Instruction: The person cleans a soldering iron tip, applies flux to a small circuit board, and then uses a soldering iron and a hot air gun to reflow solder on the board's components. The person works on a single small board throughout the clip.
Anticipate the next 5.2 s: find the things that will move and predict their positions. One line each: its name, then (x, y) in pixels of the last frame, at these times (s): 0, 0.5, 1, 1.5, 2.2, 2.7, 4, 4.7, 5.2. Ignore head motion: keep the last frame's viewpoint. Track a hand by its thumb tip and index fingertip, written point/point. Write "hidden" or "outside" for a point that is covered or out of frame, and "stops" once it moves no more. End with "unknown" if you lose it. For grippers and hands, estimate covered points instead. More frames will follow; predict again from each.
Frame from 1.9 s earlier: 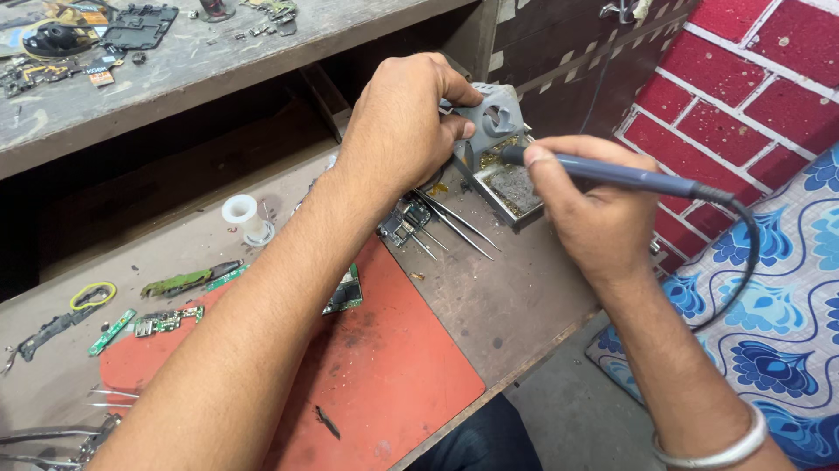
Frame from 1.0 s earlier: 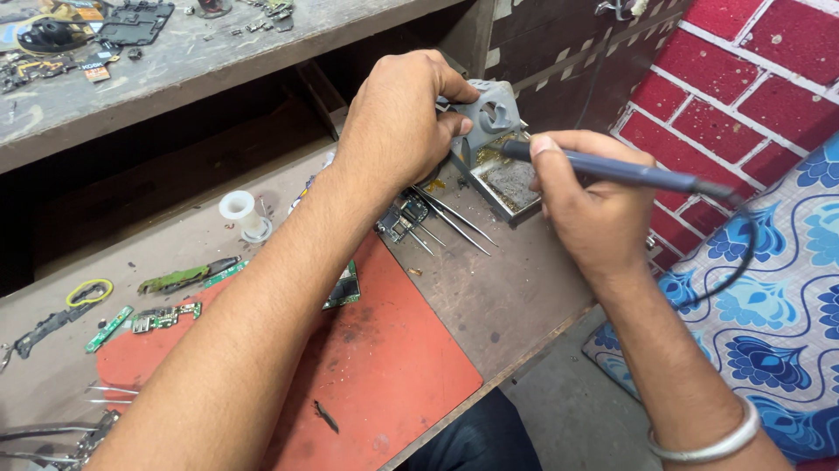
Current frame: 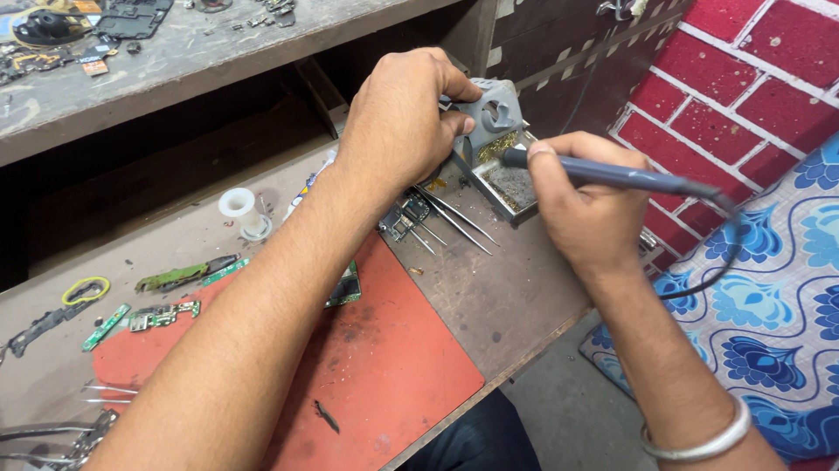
blue-grey soldering iron: (600, 173) (590, 168) (595, 169) (590, 173) (621, 175) (595, 179) (589, 173) (615, 170) (553, 176)
left hand: (471, 124)/(476, 90) (469, 124)/(474, 90) (469, 123)/(472, 91) (468, 123)/(473, 91) (470, 124)/(475, 90) (472, 122)/(478, 90) (471, 124)/(476, 89) (347, 111)/(361, 68) (232, 203)/(219, 145)
right hand: (540, 141)/(533, 145) (535, 143)/(528, 142) (537, 147)/(527, 152) (532, 144)/(525, 148) (565, 138)/(552, 143) (531, 151)/(522, 152) (539, 142)/(535, 147) (594, 132)/(568, 156) (509, 173)/(488, 169)

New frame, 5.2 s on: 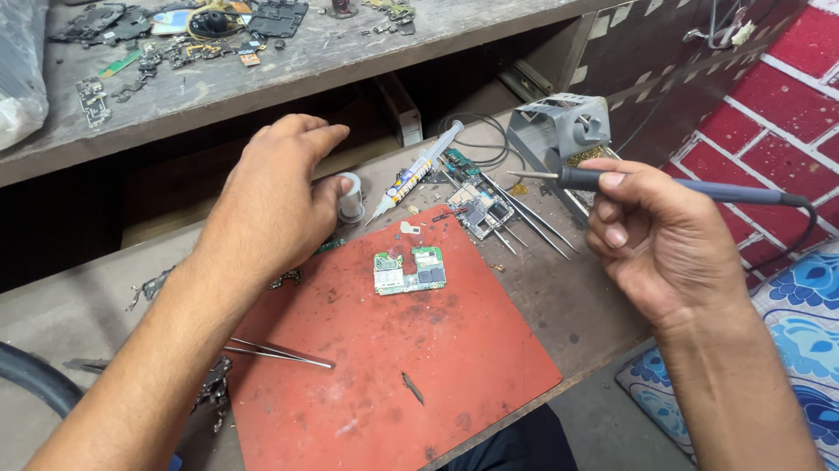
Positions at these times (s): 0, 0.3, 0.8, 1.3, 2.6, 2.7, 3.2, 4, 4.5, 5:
blue-grey soldering iron: (662, 186) (648, 190) (621, 201) (593, 208) stops
white plastic solder spool: (349, 198) (349, 198) (400, 168) (435, 194) stops
left hand: (347, 180)/(343, 126) (362, 208)/(341, 154) (405, 200)/(420, 136) (427, 212)/(436, 169) (423, 205)/(439, 191) (423, 206)/(439, 189) (425, 205)/(442, 190) (422, 206)/(436, 194) stops
right hand: (614, 178)/(589, 173) (601, 177)/(578, 170) (569, 194)/(560, 187) (554, 201)/(555, 208) stops

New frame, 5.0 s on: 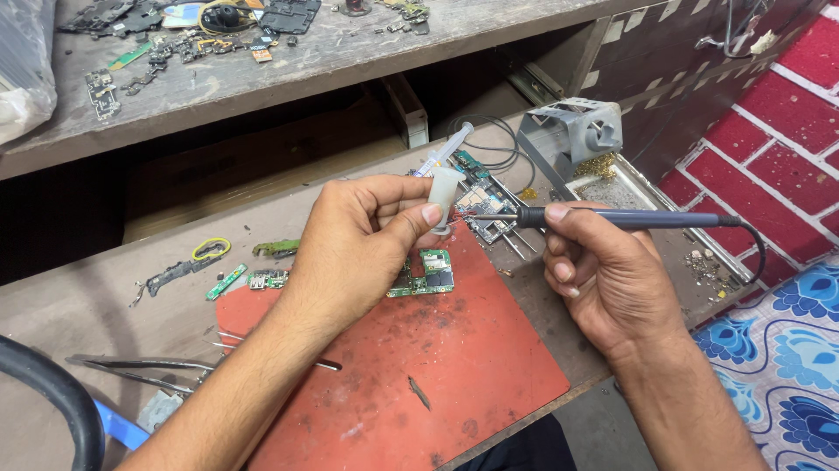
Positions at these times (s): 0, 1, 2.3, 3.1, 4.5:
blue-grey soldering iron: (603, 218) (603, 219) (696, 212) (707, 194) (695, 198)
white plastic solder spool: (442, 199) (444, 199) hidden (366, 184) (366, 184)
left hand: (432, 210)/(446, 195) (433, 210)/(447, 196) (359, 170)/(390, 77) (581, 133)/(588, 103) (582, 132)/(590, 105)
right hand: (561, 213)/(561, 220) (562, 214)/(562, 221) (639, 191)/(633, 197) (630, 169)/(634, 160) (629, 168)/(634, 162)

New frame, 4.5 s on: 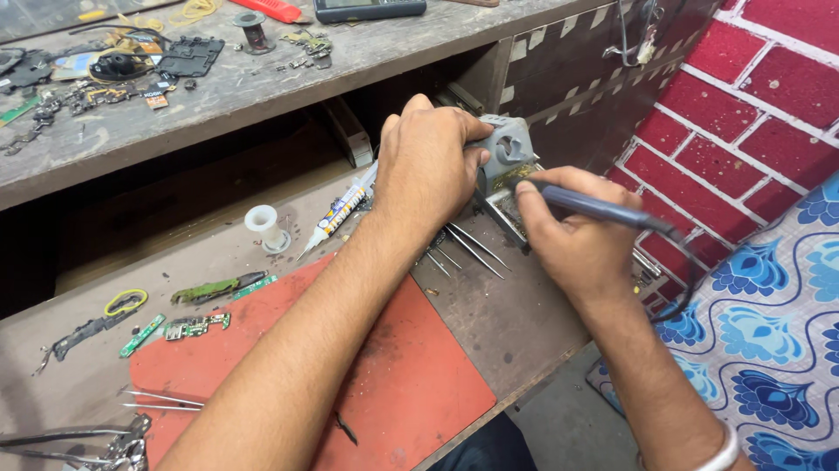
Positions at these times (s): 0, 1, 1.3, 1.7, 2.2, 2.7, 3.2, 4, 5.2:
blue-grey soldering iron: (586, 205) (632, 205) (567, 210) (492, 221) (482, 230) (478, 232) (478, 233) (512, 226) (507, 226)
white plastic solder spool: (267, 229) (267, 229) (267, 229) (261, 226) (305, 229) (316, 235) (311, 234) (249, 238) (249, 238)
steel tweezers: (177, 402) (177, 402) (177, 402) (177, 402) (177, 402) (177, 402) (177, 402) (177, 402) (281, 248)
left hand: (485, 153)/(489, 128) (388, 160)/(405, 129) (267, 191)/(264, 139) (277, 244)/(253, 216) (306, 252)/(322, 225) (315, 257)/(328, 228) (312, 255)/(324, 226) (265, 262)/(241, 191) (295, 258)/(296, 236)
right hand: (526, 184)/(532, 177) (596, 186)/(591, 195) (533, 192)/(534, 202) (452, 210)/(450, 222) (445, 218)/(452, 233) (442, 223)/(449, 237) (441, 224)/(448, 238) (475, 213)/(477, 222) (474, 215)/(472, 224)

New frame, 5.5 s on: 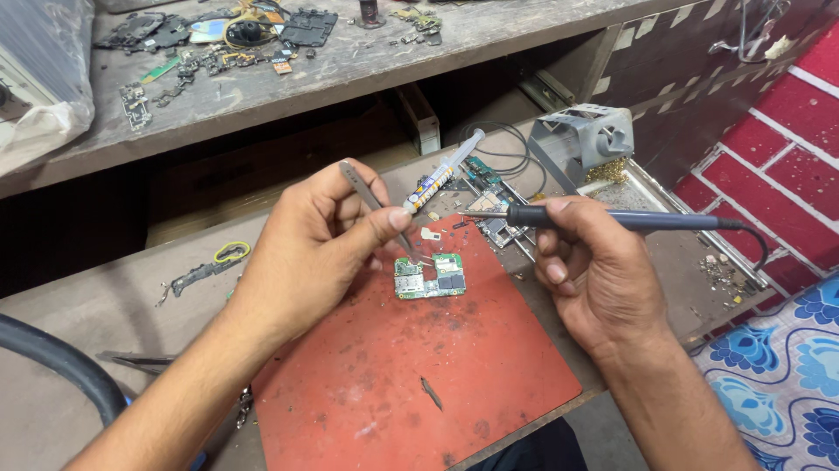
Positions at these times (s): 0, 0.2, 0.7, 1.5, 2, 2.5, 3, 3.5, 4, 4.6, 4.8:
blue-grey soldering iron: (603, 220) (597, 222) (588, 223) (585, 233) (585, 234) (583, 237) (583, 235) (632, 229) (634, 229) (646, 231) (637, 232)
steel tweezers: (380, 212) (362, 216) (367, 228) (368, 236) (380, 234) (379, 235) (378, 235) (387, 233) (392, 249) stops
flux syringe with purple label: (439, 175) (439, 175) (439, 175) (439, 175) (439, 175) (439, 175) (439, 175) (439, 175) (452, 167) (438, 118) (402, 142)
left hand: (401, 213)/(391, 212) (386, 235)/(377, 214) (399, 252)/(390, 253) (396, 250)/(394, 251) (400, 259)/(377, 277) (396, 261)/(373, 279) (397, 260)/(375, 277) (367, 246)/(382, 225) (400, 196)/(411, 188) (411, 142)/(405, 66) (396, 185)/(351, 12)
right hand: (562, 204)/(554, 217) (559, 207)/(549, 216) (549, 213)/(533, 223) (515, 234)/(512, 231) (514, 239)/(511, 232) (503, 258)/(499, 242) (504, 252)/(500, 241) (563, 212)/(559, 207) (560, 213)/(556, 207) (570, 213)/(568, 205) (564, 215)/(559, 208)

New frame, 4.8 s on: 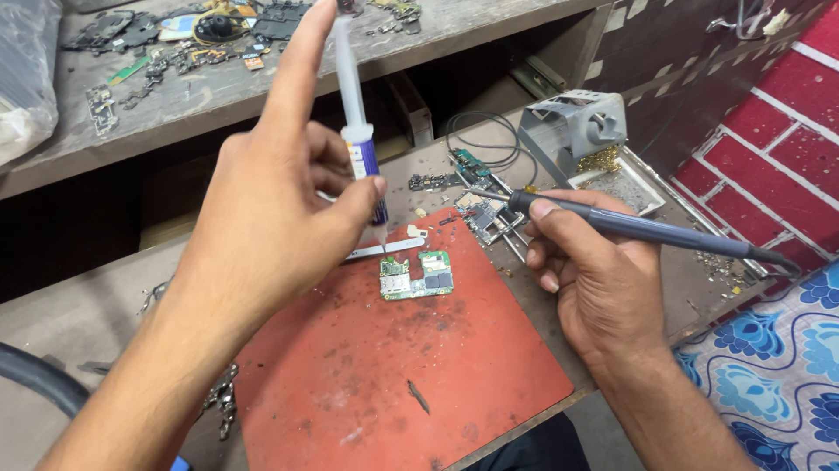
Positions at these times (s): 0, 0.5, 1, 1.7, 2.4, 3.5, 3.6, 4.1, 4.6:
blue-grey soldering iron: (623, 225) (632, 219) (663, 228) (574, 244) stops
flux syringe with purple label: (359, 144) (321, 167) (312, 171) (321, 187) (322, 193) stops
left hand: (368, 186)/(307, 5) (339, 201)/(231, 59) (340, 202)/(227, 68) (343, 213)/(245, 102) (348, 216)/(255, 106) (343, 216)/(258, 105) (345, 213)/(260, 101) (343, 215)/(260, 105) (349, 210)/(260, 95)
right hand: (547, 210)/(543, 202) (553, 205)/(548, 199) (593, 215)/(583, 202) (482, 247)/(477, 237) stops

